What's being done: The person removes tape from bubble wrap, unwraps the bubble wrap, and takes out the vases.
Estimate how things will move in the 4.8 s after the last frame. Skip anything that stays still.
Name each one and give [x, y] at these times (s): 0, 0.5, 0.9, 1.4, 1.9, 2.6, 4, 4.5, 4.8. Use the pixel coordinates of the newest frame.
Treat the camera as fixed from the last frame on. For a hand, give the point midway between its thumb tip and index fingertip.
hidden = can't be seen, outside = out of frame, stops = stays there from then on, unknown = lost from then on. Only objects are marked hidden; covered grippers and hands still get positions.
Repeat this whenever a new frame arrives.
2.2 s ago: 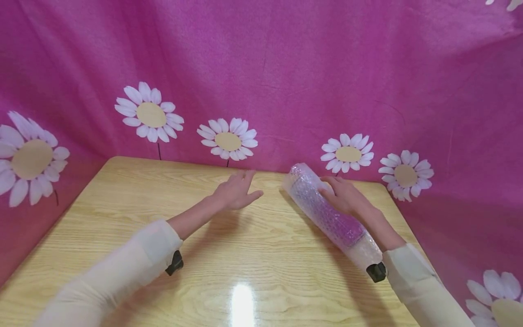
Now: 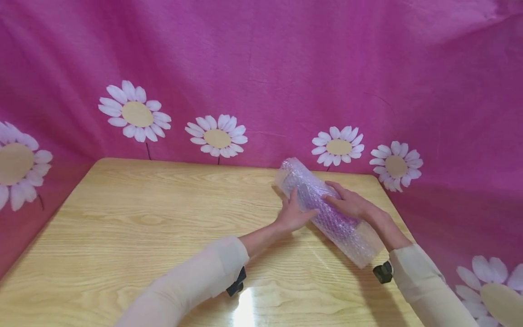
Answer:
purple vase in bubble wrap: [324, 210] [325, 209] [324, 209] [325, 210] [322, 211] [309, 210] [282, 228] [271, 231] [267, 234]
left hand: [306, 195] [312, 194] [315, 193] [316, 193] [313, 192] [301, 190] [277, 198] [268, 201] [265, 203]
right hand: [324, 188] [323, 187] [322, 188] [322, 188] [319, 188] [309, 187] [287, 198] [279, 202] [275, 204]

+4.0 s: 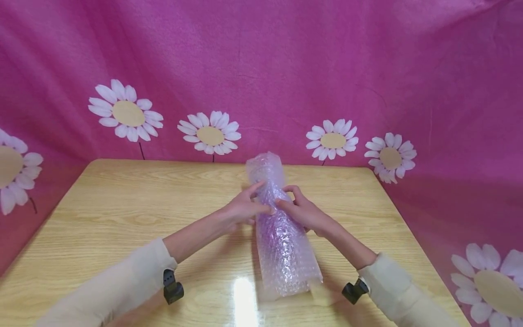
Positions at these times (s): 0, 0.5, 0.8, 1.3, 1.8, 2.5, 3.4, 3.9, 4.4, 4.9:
purple vase in bubble wrap: [276, 223] [266, 227] [261, 230] [256, 232] stops
left hand: [272, 194] [263, 197] [259, 199] [255, 201] [255, 202] [254, 202] [254, 206] [256, 217] [260, 228] [264, 235]
right hand: [281, 194] [273, 198] [269, 200] [264, 203] stops

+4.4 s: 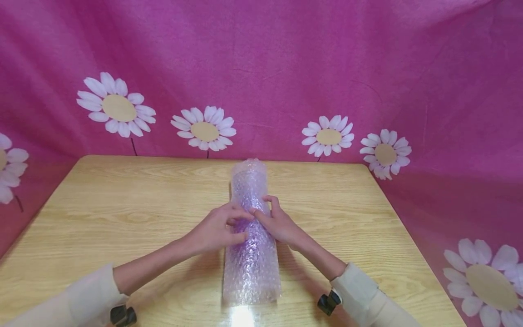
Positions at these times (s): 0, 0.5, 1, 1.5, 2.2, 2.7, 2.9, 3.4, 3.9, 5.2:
left hand: [255, 226] [259, 233] stops
right hand: [260, 202] [261, 202] [260, 202] [263, 201] [259, 230] stops

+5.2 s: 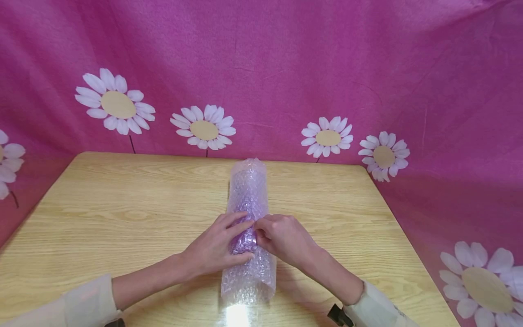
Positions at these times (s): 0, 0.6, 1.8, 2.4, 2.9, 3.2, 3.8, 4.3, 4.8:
right hand: [261, 229] [263, 229] [276, 230] [288, 227] [280, 225] [276, 219] [267, 200] [260, 194] [259, 189]

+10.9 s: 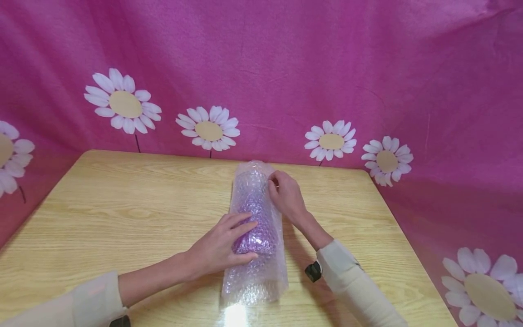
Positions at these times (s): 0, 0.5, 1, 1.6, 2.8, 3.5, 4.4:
right hand: [272, 181] [280, 186] [286, 190] [292, 197] [303, 204] [306, 194] [282, 195]

